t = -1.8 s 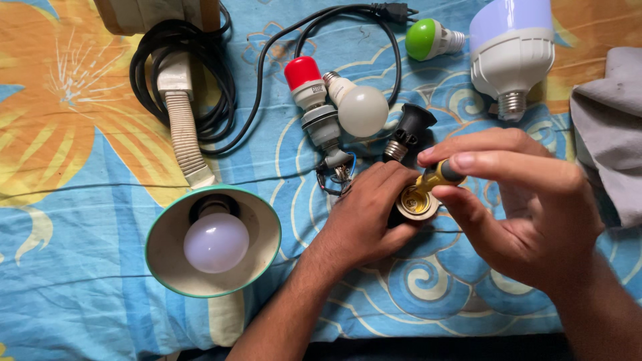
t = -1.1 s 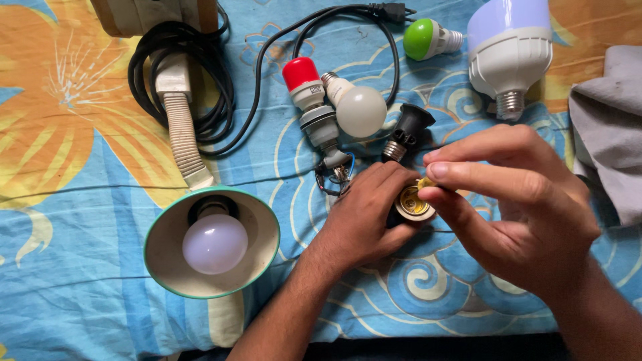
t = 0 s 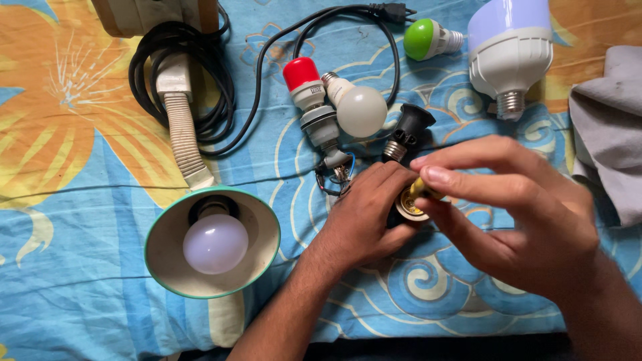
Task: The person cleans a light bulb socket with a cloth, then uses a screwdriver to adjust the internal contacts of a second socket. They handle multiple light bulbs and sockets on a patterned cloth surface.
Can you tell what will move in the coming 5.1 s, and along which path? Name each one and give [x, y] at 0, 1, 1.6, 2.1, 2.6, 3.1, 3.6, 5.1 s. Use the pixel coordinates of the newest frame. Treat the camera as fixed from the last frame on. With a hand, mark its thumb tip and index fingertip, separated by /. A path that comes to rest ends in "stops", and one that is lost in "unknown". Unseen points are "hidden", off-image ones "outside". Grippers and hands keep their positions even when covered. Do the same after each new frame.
yellow and black screwdriver: [422, 188] [430, 185] [418, 189] [432, 180] [438, 175] [434, 181] [437, 181] [434, 185]
right hand: [421, 206]/[438, 172] [438, 188]/[452, 170] [419, 197]/[435, 174] [425, 192]/[458, 164] [427, 188]/[461, 166] [427, 192]/[454, 169] [443, 183]/[466, 166] [428, 194]/[450, 168]

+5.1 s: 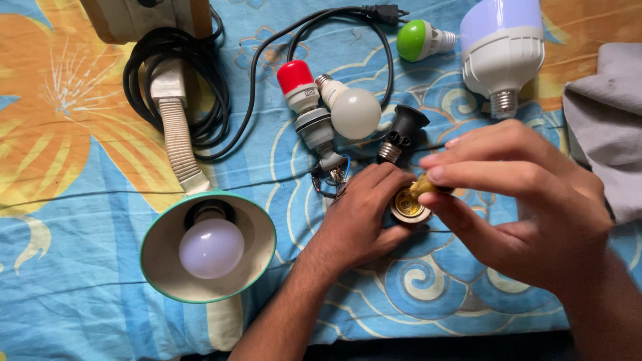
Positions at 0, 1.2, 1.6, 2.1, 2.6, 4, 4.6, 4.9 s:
yellow and black screwdriver: [424, 185] [422, 178] [423, 174] [418, 186] [420, 185] [412, 192] [423, 185] [412, 188]
right hand: [419, 193]/[439, 167] [432, 178]/[436, 153] [425, 178]/[438, 152] [416, 196]/[416, 162] [410, 193]/[419, 160] [420, 194]/[416, 170] [403, 201]/[439, 169] [414, 192]/[414, 165]

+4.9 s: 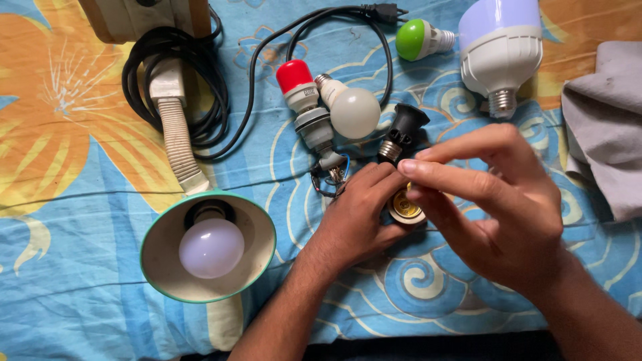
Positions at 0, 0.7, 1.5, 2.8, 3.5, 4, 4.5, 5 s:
yellow and black screwdriver: [410, 187] [441, 170] [449, 173] [480, 174] [447, 183] [444, 182] [435, 188] [432, 186]
white bulb socket with brass interior: [407, 206] [408, 205] [413, 209] [412, 228] [414, 215] stops
left hand: [410, 228]/[415, 176] [416, 228]/[412, 185] [418, 231]/[415, 187] [441, 248]/[409, 200] [421, 232]/[410, 194] stops
right hand: [412, 191]/[412, 164] [420, 175]/[450, 151] [447, 194]/[484, 144] [483, 186]/[527, 131] [439, 196]/[479, 151] [427, 202]/[469, 157] [419, 198]/[452, 175] [449, 204]/[460, 166]

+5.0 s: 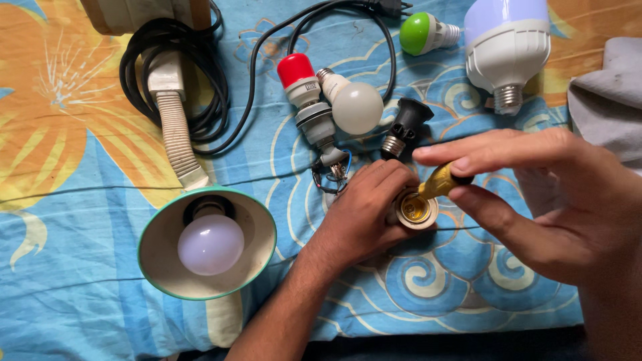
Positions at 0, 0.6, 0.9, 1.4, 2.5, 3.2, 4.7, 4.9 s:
yellow and black screwdriver: [438, 183] [440, 189] [444, 181] [442, 183] [439, 184] [443, 181] [451, 175] [452, 173]
right hand: [456, 201]/[468, 162] [467, 202]/[472, 176] [457, 188]/[475, 163] [455, 198]/[473, 168] [459, 204]/[471, 165] [470, 194]/[475, 157] [457, 187]/[484, 152] [475, 185]/[489, 152]

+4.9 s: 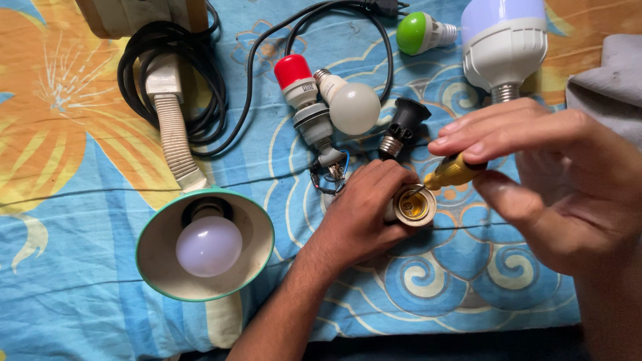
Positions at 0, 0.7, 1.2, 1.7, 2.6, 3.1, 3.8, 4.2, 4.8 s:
yellow and black screwdriver: [448, 172] [450, 166] [452, 165] [450, 168] [486, 159] [500, 156] [497, 159] [495, 159] [486, 159]
left hand: [418, 226]/[414, 185] [419, 226]/[414, 185] [418, 226]/[414, 184] [418, 227]/[414, 185] [419, 225]/[413, 178] [417, 222]/[418, 197] stops
right hand: [471, 184]/[485, 151] [471, 178]/[488, 147] [473, 179]/[490, 145] [460, 186]/[489, 148] [499, 169]/[545, 132] [522, 161]/[558, 133] [519, 165]/[550, 136] [516, 164]/[547, 132] [498, 163]/[541, 130]

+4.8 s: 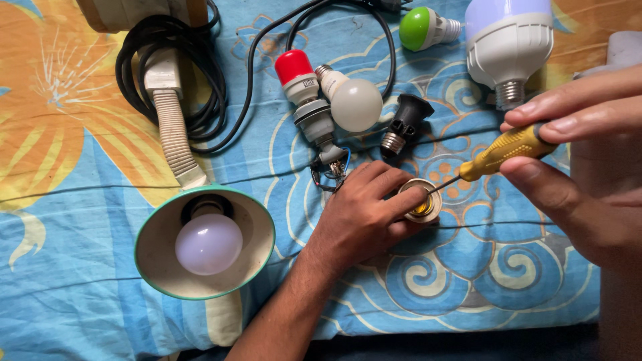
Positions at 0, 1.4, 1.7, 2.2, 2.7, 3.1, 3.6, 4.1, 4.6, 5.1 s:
yellow and black screwdriver: [492, 158] [455, 173] [433, 190] [432, 192] [450, 178] [440, 175] [444, 175] [445, 181] [440, 185] [439, 175]
left hand: [416, 223]/[420, 194] [428, 224]/[417, 176] [421, 225]/[421, 173] [421, 227]/[422, 179] stops
right hand: [505, 163]/[550, 129] [438, 192]/[484, 154] [433, 197]/[448, 171] [432, 198]/[443, 175] [433, 188]/[464, 152] [445, 184]/[466, 154] [438, 188]/[465, 161] [438, 193]/[462, 163] [437, 193]/[451, 164] [450, 181]/[457, 163]

